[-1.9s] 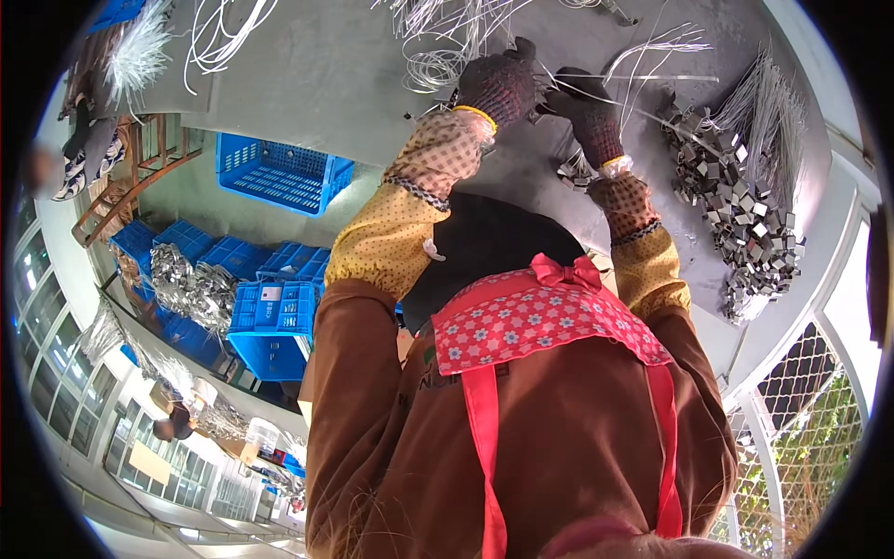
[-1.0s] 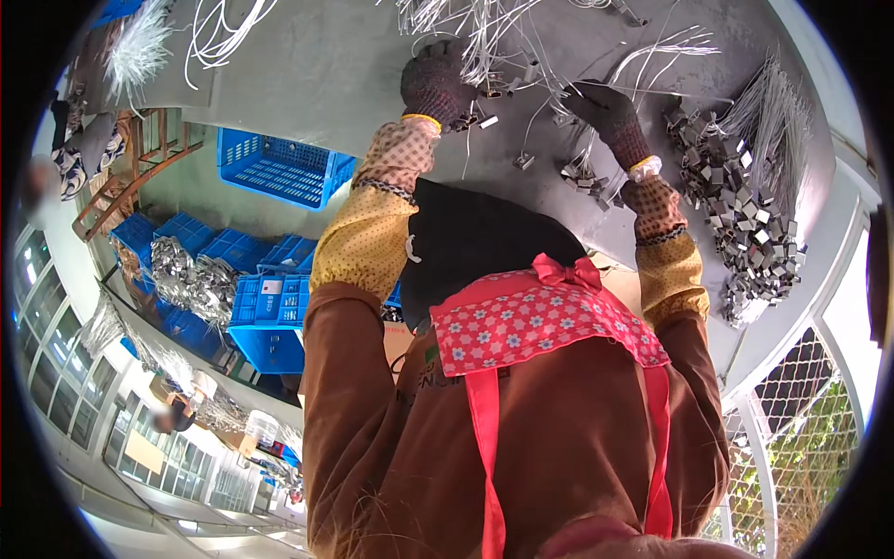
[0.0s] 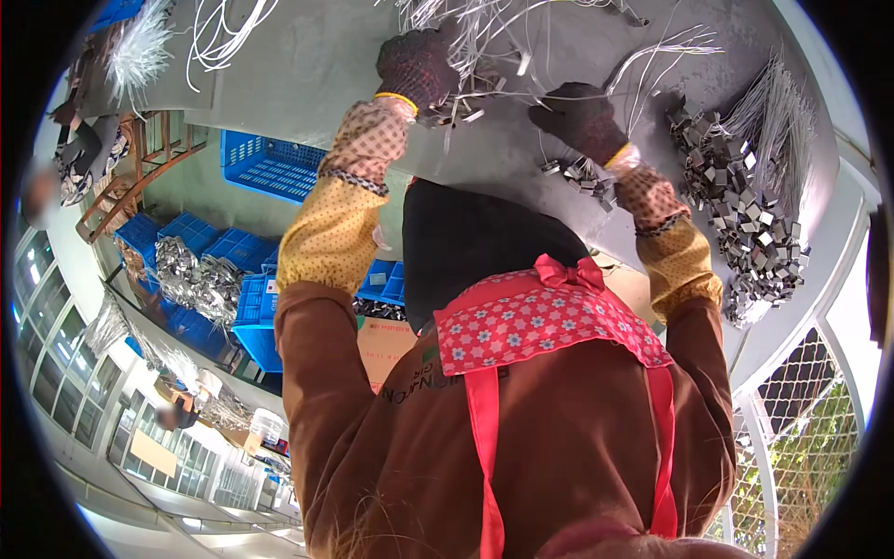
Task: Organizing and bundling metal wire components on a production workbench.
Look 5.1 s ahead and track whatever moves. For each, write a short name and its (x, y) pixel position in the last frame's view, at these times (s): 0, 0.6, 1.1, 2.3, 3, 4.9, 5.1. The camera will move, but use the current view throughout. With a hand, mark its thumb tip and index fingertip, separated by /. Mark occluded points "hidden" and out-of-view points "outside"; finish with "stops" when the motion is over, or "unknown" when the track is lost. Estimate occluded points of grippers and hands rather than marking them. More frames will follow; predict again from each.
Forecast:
coiled wire bundle with metal tabs: (458, 73) (439, 72) stops
few loose wires with metal tabs: hidden (554, 82) (549, 77) (529, 95) (640, 83) (670, 86) (666, 68)
left hand: (453, 69)/(455, 30) (455, 74)/(442, 36) (518, 122)/(521, 109) (501, 109)/(497, 108) (446, 93)/(455, 100) (549, 63)/(549, 41) (502, 56)/(495, 44)
right hand: (535, 112)/(543, 105) (559, 102)/(577, 97) (548, 94)/(561, 98) (553, 100)/(556, 99) (687, 107)/(679, 80) (709, 110)/(707, 94) (720, 128)/(715, 105)

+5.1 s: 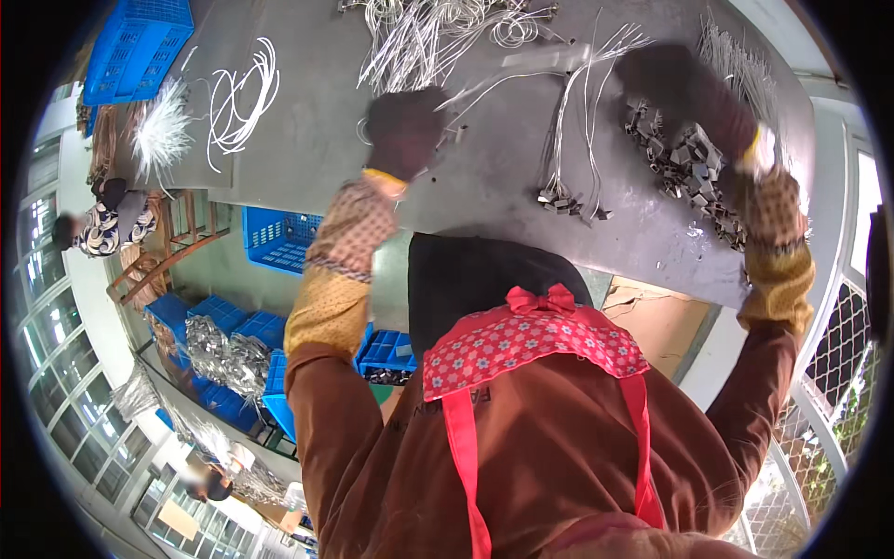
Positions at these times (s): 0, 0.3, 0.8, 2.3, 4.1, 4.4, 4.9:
few loose wires with metal tabs: (559, 67) outside (559, 93) (574, 130) (559, 130) (571, 91) (579, 136)
left hand: (438, 112)/(431, 104) (507, 57)/(505, 60) (519, 168)/(512, 150) (566, 183)/(570, 190) (606, 210)/(598, 200) (590, 194)/(579, 182) (406, 142)/(393, 146)
right hand: (625, 93)/(612, 77) (561, 27)/(574, 16) (550, 26)/(553, 7) (697, 209)/(691, 205) (593, 97)/(608, 94) (578, 128)/(590, 104) (552, 122)/(558, 106)

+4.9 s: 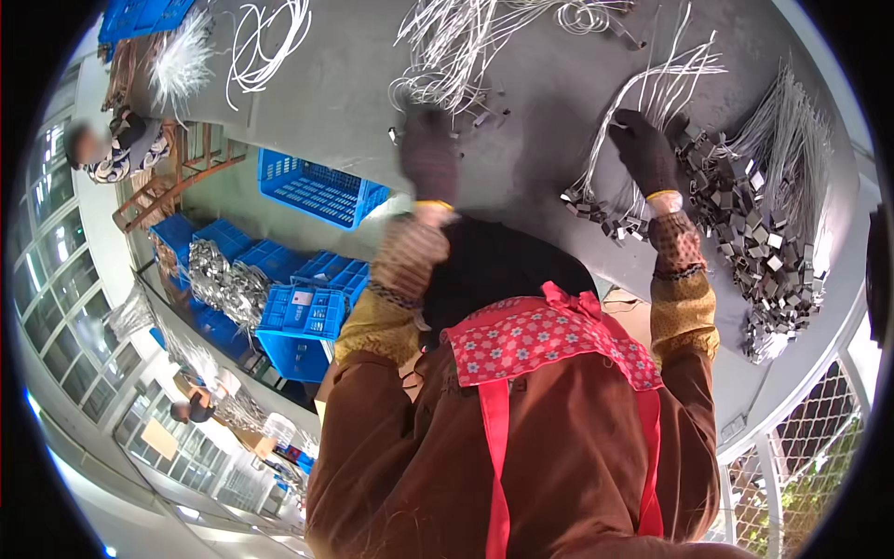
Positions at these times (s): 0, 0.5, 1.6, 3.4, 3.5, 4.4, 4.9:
coiled wire bundle with metal tabs: (430, 91) (409, 107) (465, 131) (524, 241) (528, 245) (534, 253) (537, 244)
left hand: (447, 110)/(432, 111) (419, 82)/(415, 76) (469, 117)/(468, 111) (514, 198)/(519, 194) (515, 200)/(519, 195) (523, 209)/(524, 208) (518, 214)/(519, 202)
right hand: (610, 128)/(621, 111) (445, 117)/(446, 100) (472, 147)/(486, 112) (529, 246)/(540, 195) (533, 252)/(545, 200) (546, 261)/(551, 225) (549, 255)/(544, 221)

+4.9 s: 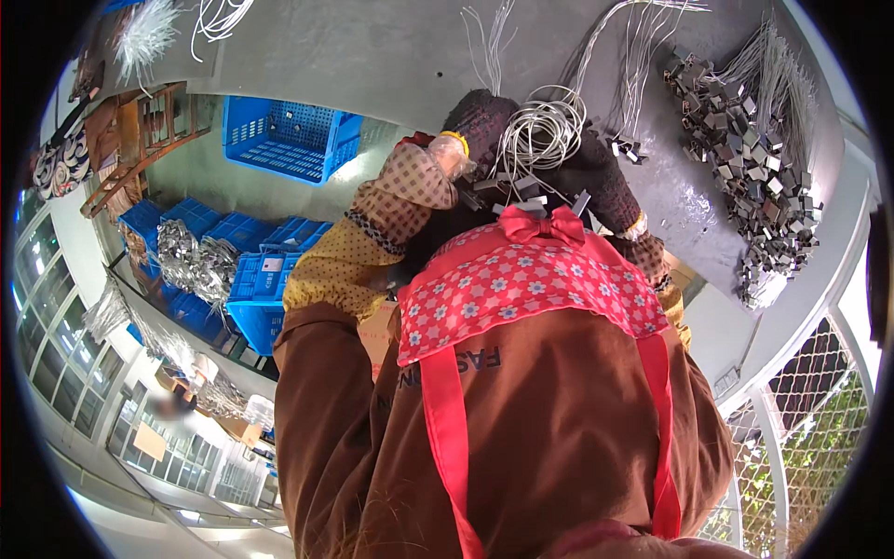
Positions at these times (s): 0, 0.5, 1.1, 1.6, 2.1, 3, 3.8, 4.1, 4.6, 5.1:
coiled wire bundle with metal tabs: (538, 136) (524, 170) (486, 202) (465, 224) (431, 234) (333, 190) (301, 145) (293, 151) (288, 206) (252, 202)
left hand: (508, 125)/(508, 115) (507, 174)/(504, 163) (476, 196)/(476, 180) (444, 210)/(446, 194) (362, 171)/(366, 175) (314, 183)/(339, 163) (320, 137)/(307, 134) (311, 137)/(294, 132) (264, 171)/(250, 167) (310, 188)/(276, 165)
right hand: (546, 164)/(538, 129) (538, 190)/(534, 140) (504, 233)/(498, 170) (454, 242)/(455, 202) (419, 284)/(399, 253) (343, 200)/(326, 179) (317, 170)/(305, 151) (304, 179)/(293, 159) (297, 238)/(273, 213) (290, 254)/(255, 237)

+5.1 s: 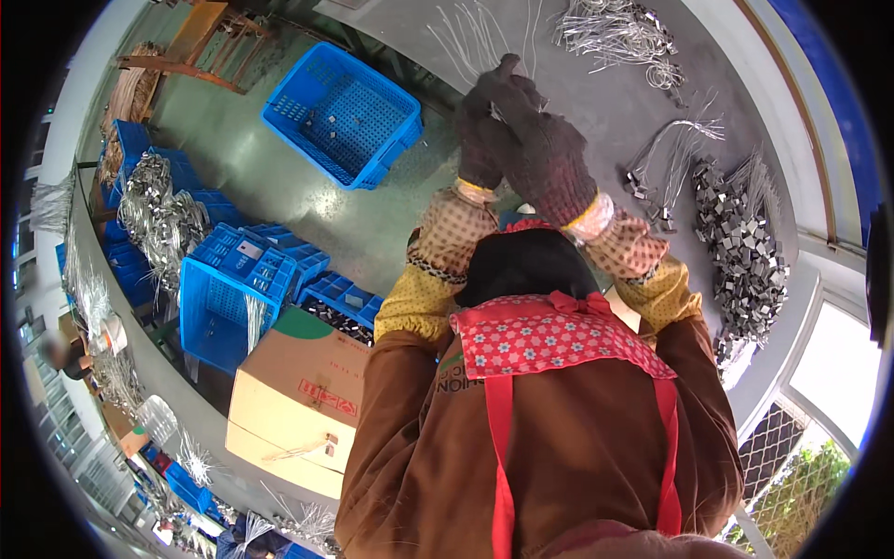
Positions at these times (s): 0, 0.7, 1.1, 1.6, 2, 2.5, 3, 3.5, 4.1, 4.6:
coiled wire bundle with metal tabs: (486, 67) (478, 104) (412, 84) (538, 53) (618, 93) (650, 247) (583, 224) (668, 227) (677, 239) (672, 230)
left hand: (528, 101)/(514, 66) (506, 90)/(506, 80) (425, 50)/(422, 46) (532, 55)/(524, 53) (563, 84)/(560, 74) (663, 216)/(675, 206) (607, 203)/(601, 197) (649, 217)/(643, 211) (665, 264)/(649, 256) (656, 240)/(638, 233)
right hand: (495, 130)/(488, 86) (491, 101)/(482, 72) (734, 109)/(731, 94) (579, 83)/(574, 99) (639, 175)/(639, 142) (677, 250)/(680, 255) (604, 209)/(603, 227) (679, 217)/(681, 225) (719, 215)/(714, 218) (715, 171)/(711, 167)

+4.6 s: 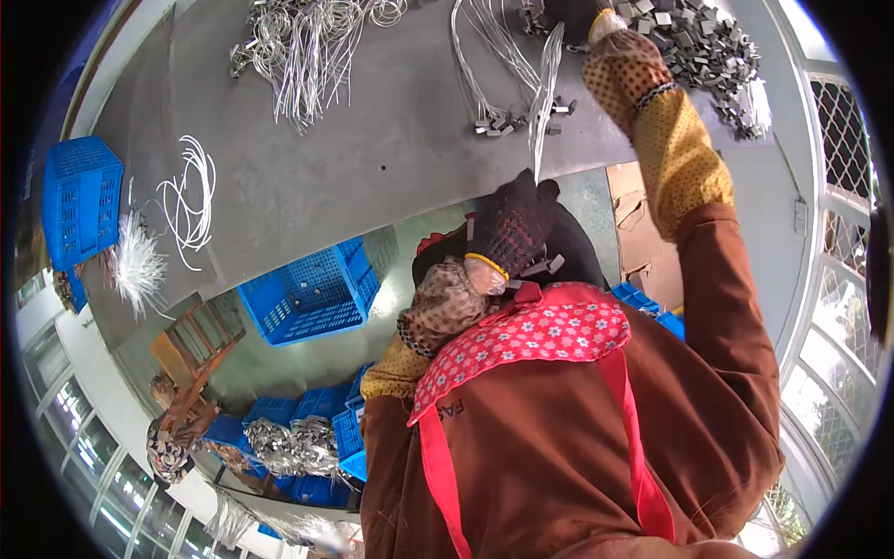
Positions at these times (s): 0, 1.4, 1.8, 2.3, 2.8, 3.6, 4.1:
coiled wire bundle with metal tabs: (545, 91) (436, 67) (440, 87) stops
small coiled wire bundle with metal tabs: (386, 10) (386, 10) (343, 43) (359, 35) outside (337, 10) outside
left hand: (529, 192)/(512, 198) (484, 87)/(479, 86) (422, 89)/(408, 79) (309, 64)/(300, 70) (286, 52)/(302, 55) (377, 19)/(382, 14) outside
right hand: (495, 12)/(488, 13) (377, 27)/(385, 38) (353, 31)/(350, 34) (379, 34)/(365, 32) outside outside outside

